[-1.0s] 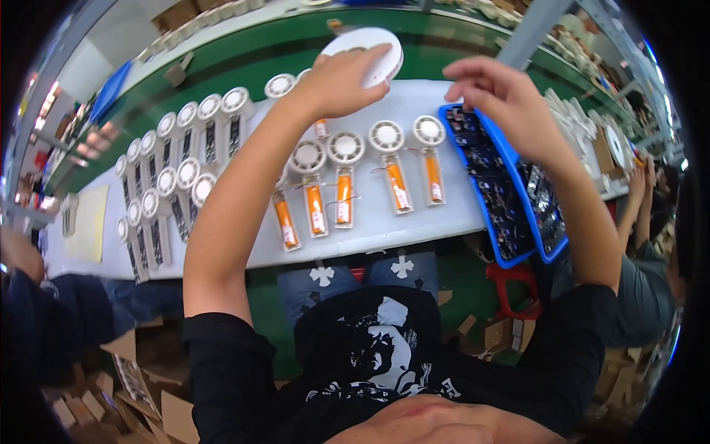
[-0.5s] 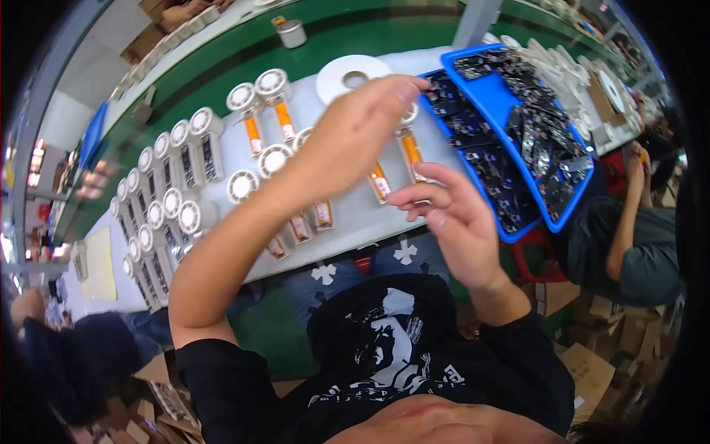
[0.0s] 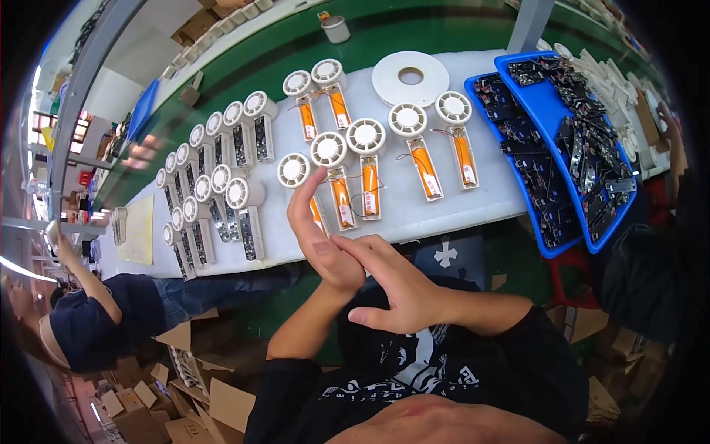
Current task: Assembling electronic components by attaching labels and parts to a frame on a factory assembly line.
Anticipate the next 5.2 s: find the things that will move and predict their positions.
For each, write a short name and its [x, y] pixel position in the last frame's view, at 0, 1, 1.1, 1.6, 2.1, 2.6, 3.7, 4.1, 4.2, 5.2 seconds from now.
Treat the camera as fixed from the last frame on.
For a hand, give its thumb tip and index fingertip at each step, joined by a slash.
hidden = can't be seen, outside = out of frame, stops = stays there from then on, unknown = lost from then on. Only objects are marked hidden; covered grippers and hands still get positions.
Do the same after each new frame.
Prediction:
narrow black circuit board: hidden hidden hidden [585, 153] [599, 157] [299, 239] [306, 223] [309, 223] [309, 223] [307, 216]
left hand: [317, 239]/[316, 173] [322, 315]/[313, 291] [283, 308]/[285, 294] [314, 264]/[323, 261] [342, 302]/[347, 294] [312, 238]/[311, 215] [299, 208]/[310, 192] [305, 207]/[312, 192] [306, 208]/[314, 194] [316, 218]/[311, 196]
right hand: [353, 312]/[340, 234] [342, 281]/[320, 294] [390, 266]/[371, 277] [587, 158]/[600, 169] [596, 165]/[595, 168] [351, 225]/[340, 204] [314, 195]/[307, 189] [314, 195]/[311, 191] [313, 194]/[311, 191] [314, 190]/[303, 184]

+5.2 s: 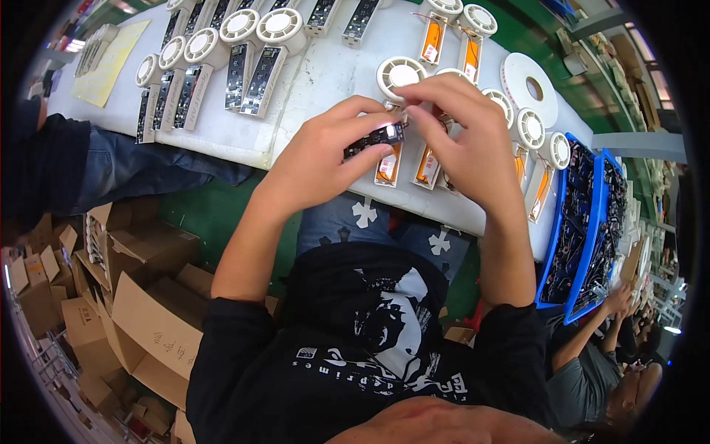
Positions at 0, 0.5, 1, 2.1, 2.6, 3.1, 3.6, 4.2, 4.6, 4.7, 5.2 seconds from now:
white handheld fan housing with orange battery: [395, 120] [395, 120] [395, 120] [395, 120] [395, 120] [398, 120] [375, 131] stops
narrow black circuit board: [373, 140] [365, 135] [351, 140] [350, 150] [368, 155] [435, 129] [421, 132] [395, 170] [400, 155] [393, 156] [382, 160]
left hand: [385, 150]/[393, 120] [378, 145]/[388, 118] [365, 119]/[378, 110] [367, 137]/[381, 132] [377, 147]/[394, 130] [405, 103]/[425, 78] [375, 125]/[388, 90] [372, 124]/[386, 77] [369, 127]/[372, 64] [367, 135]/[356, 63] [373, 139]/[359, 62]
right hand: [411, 119]/[404, 103] [404, 115]/[397, 103] [391, 118]/[392, 108] [392, 131]/[387, 118] [406, 145]/[405, 117] [447, 156]/[452, 150] [405, 150]/[423, 140] [385, 184]/[410, 161] [390, 171]/[404, 144] [386, 170]/[397, 141] [395, 200]/[389, 143]

